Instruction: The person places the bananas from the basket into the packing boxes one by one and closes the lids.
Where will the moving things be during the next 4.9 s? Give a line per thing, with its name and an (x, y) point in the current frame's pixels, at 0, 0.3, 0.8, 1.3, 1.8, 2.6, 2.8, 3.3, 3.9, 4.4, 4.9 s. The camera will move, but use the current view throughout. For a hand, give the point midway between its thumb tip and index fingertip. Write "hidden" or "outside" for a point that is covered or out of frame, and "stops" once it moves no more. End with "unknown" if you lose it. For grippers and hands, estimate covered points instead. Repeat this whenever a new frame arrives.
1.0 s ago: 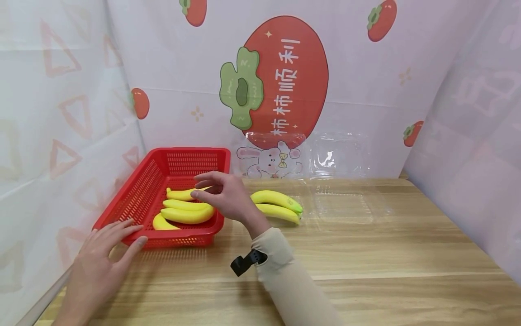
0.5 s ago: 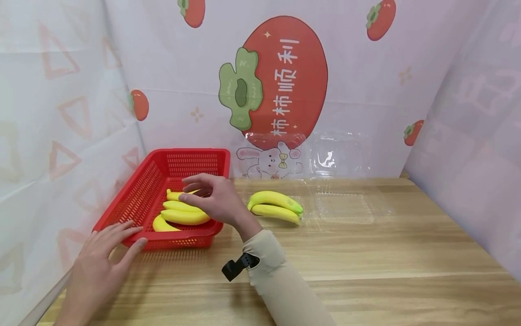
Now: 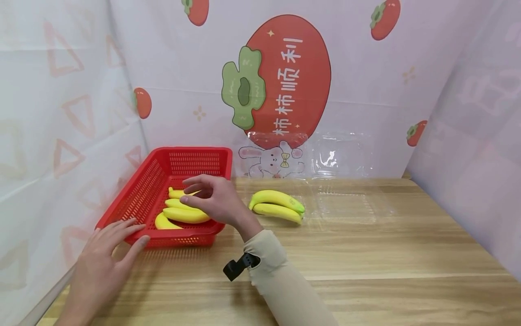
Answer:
yellow banana: (168, 225) (168, 225) (168, 225) (168, 225) (168, 225) (169, 226) (169, 226) (166, 226) (157, 228) (156, 228) (162, 229)
right hand: (180, 193) (176, 200) (174, 215) (177, 220) (178, 223) (183, 233) (184, 235) (178, 236) (178, 238) (174, 237) (169, 231)

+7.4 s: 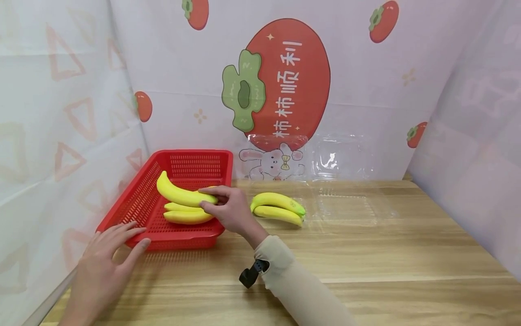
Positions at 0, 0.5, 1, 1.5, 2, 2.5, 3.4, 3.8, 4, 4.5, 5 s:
yellow banana: (183, 197) (185, 196) (189, 195) (203, 192) (219, 188) (233, 186) (256, 184) (265, 182) (271, 183) (282, 184) (278, 196)
right hand: (197, 198) (200, 197) (203, 196) (216, 193) (232, 188) (245, 186) (268, 186) (277, 185) (282, 185) (295, 186) (291, 197)

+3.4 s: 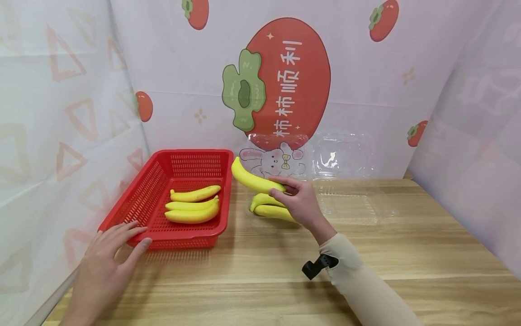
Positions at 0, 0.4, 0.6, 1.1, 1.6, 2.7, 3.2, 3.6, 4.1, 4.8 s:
yellow banana: (256, 183) (265, 182) (271, 183) (282, 183) (278, 195) (274, 210) (276, 205) (280, 199) stops
right hand: (269, 185) (278, 184) (283, 184) (295, 186) (291, 196) (286, 210) (289, 206) (294, 203) (298, 196) (307, 182)

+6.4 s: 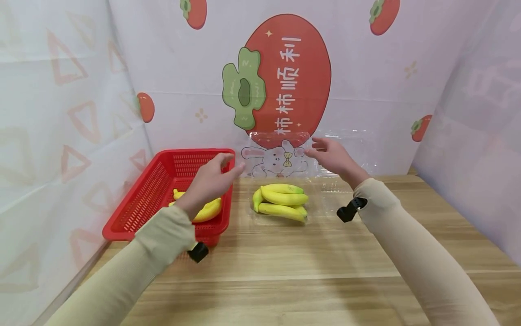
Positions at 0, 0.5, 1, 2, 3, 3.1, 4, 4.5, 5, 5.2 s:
clear plastic clamshell box: (280, 182) (280, 182) (280, 182) (280, 182) (280, 181) (280, 181) (281, 186) (281, 193) (282, 198) (282, 198)
left hand: (238, 161) (248, 135) (254, 130) (258, 134) (254, 136) (253, 138) (258, 163) (263, 193) (261, 214) (261, 217)
right hand: (309, 143) (305, 135) (301, 134) (300, 135) (312, 134) (312, 135) (321, 165) (323, 193) (322, 212) (321, 212)

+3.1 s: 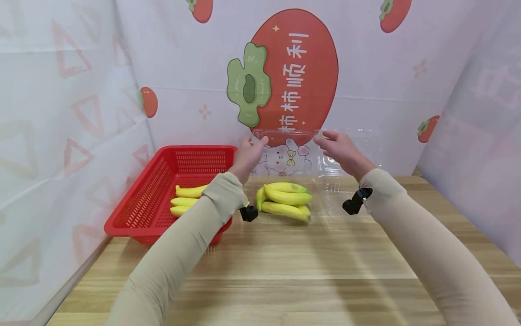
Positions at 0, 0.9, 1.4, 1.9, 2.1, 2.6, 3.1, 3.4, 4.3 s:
clear plastic clamshell box: (284, 180) (286, 185) (286, 193) (286, 197) stops
left hand: (258, 136) (263, 162) (267, 192) (265, 214) (265, 216) (259, 214) (259, 211) (260, 209) (262, 213)
right hand: (318, 134) (326, 165) (328, 193) (327, 212) (326, 213) (328, 212) (324, 218) (319, 218) (320, 213)

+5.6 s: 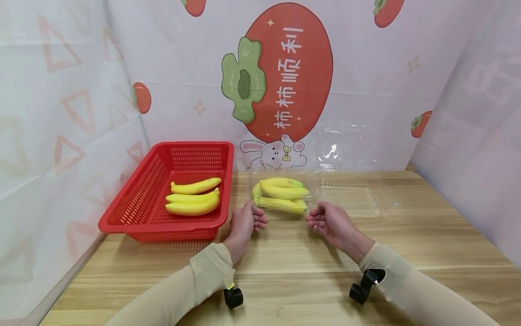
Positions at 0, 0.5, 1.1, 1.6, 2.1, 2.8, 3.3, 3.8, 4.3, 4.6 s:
left hand: (259, 209) (260, 211) (259, 211) (270, 215) (278, 227) (178, 221) (160, 223) stops
right hand: (315, 209) (313, 209) (312, 208) (311, 211) (306, 215) (302, 210) (298, 204) (290, 195) (276, 178) (269, 173)

